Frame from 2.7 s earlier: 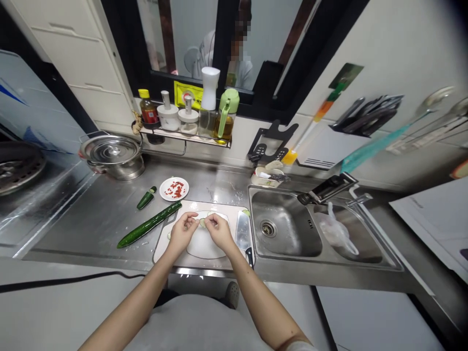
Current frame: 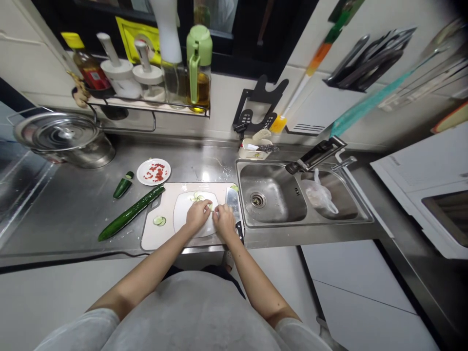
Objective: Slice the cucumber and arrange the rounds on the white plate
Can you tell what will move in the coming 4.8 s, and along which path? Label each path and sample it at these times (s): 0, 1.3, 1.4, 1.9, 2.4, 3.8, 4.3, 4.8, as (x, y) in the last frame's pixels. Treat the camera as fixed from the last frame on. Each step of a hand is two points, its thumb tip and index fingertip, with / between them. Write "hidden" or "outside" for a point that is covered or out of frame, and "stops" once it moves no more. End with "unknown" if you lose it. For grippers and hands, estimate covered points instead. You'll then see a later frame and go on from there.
left hand: (209, 209)/(212, 203) (210, 208)/(212, 206) (209, 209)/(212, 206) (210, 208)/(212, 207) (210, 208)/(211, 207) (157, 220)/(157, 216) (157, 221)/(158, 217) (159, 217)/(160, 215)
right hand: (214, 211)/(215, 211) (216, 214)/(214, 211) (219, 214)/(217, 209) (219, 215)/(214, 212) (217, 216)/(213, 213) (222, 216)/(219, 213) stops

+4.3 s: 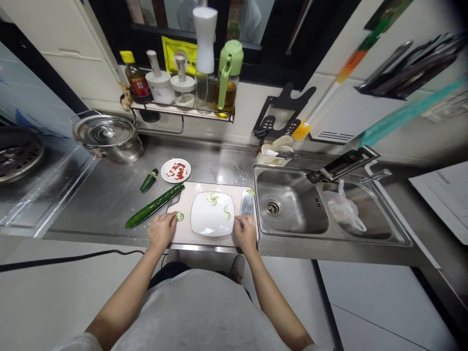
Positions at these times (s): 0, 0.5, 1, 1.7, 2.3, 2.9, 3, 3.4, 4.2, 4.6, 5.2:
thin cucumber slice: (179, 216) (181, 215) (206, 201) (213, 204) (211, 207) (219, 211) (220, 210) (223, 211) (227, 211) stops
left hand: (175, 217)/(177, 214) (179, 213)/(179, 211) (204, 199)/(203, 191) (208, 203)/(212, 200) (207, 208)/(211, 207) (219, 209)/(217, 203) (221, 210)/(218, 201) (223, 209)/(221, 199) (224, 212)/(224, 211) stops
right hand: (238, 220)/(234, 217) (239, 219)/(234, 216) (210, 200)/(208, 200) (214, 202)/(215, 206) (213, 207)/(212, 211) (220, 208)/(220, 213) (222, 208)/(223, 214) (227, 208)/(226, 213) (229, 212)/(232, 211) (229, 213)/(232, 211) (233, 211)/(236, 212)

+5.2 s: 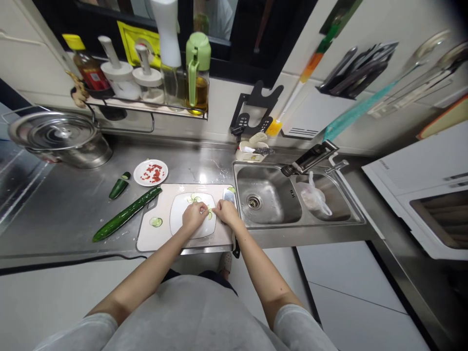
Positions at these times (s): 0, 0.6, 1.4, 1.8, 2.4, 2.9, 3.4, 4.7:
thin cucumber slice: hidden hidden hidden hidden (157, 221) (157, 220) (158, 215) (186, 214)
left hand: (206, 210)/(207, 210) (207, 211)/(207, 211) (199, 208)/(200, 206) (164, 219)/(163, 218) (151, 220)/(149, 217) (153, 222)/(149, 221) (158, 214)/(154, 215) (182, 214)/(184, 213)
right hand: (214, 210)/(217, 210) (214, 209)/(217, 210) (224, 204)/(223, 207) (227, 207)/(226, 209) (218, 208)/(218, 209) (216, 212)/(216, 213) (200, 212)/(200, 213) (188, 212)/(188, 215)

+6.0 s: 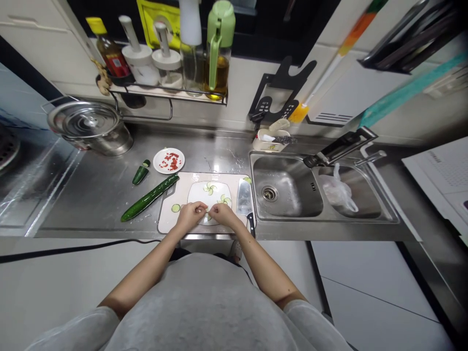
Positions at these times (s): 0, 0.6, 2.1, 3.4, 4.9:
left hand: (204, 210)/(207, 208) (204, 213)/(207, 212) (194, 213)/(196, 210) (176, 205)/(179, 204) (184, 198)/(184, 192)
right hand: (211, 212)/(212, 217) (212, 214)/(211, 215) (223, 212)/(220, 210) (224, 210)/(220, 210) (190, 203)/(187, 201)

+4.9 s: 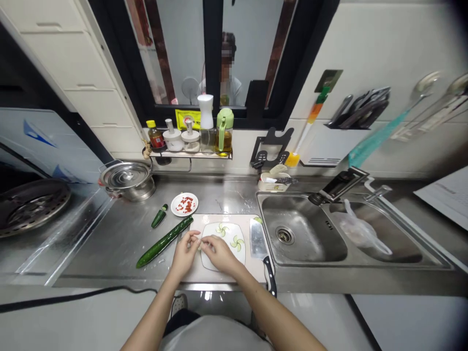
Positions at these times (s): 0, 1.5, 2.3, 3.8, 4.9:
thin cucumber slice: (200, 242) (208, 241) (212, 245) (219, 257) (219, 259)
left hand: (198, 238)/(198, 233) (205, 240)/(206, 240) (212, 244)/(209, 236) (215, 260)/(217, 259) (219, 258)/(214, 260)
right hand: (204, 243)/(200, 242) (210, 236)/(211, 240) (214, 241)/(216, 245) (222, 258)/(224, 256) (224, 257)/(225, 258)

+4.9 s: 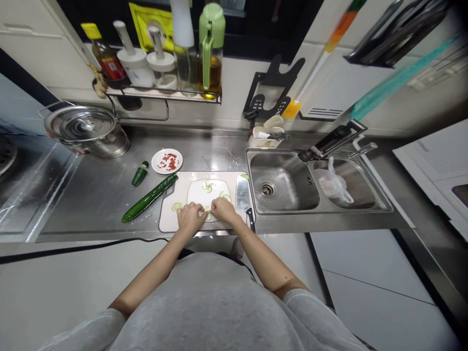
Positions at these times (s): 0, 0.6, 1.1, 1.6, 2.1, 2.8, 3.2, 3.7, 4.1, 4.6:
left hand: (207, 211)/(203, 212) (206, 210)/(202, 212) (204, 213)/(203, 213) (204, 213)/(203, 213) (205, 213)/(205, 213) (205, 213)/(204, 213) (206, 212)/(204, 213) (201, 209)/(201, 209) (193, 209)/(194, 209) (178, 210)/(179, 209)
right hand: (212, 210)/(213, 211) (213, 208)/(214, 209) (211, 208)/(206, 209) (213, 209)/(209, 209) (214, 211)/(212, 212) (209, 213)/(207, 212) (208, 214)/(208, 211) (219, 204)/(217, 199) (236, 203)/(233, 201) (236, 207)/(232, 205)

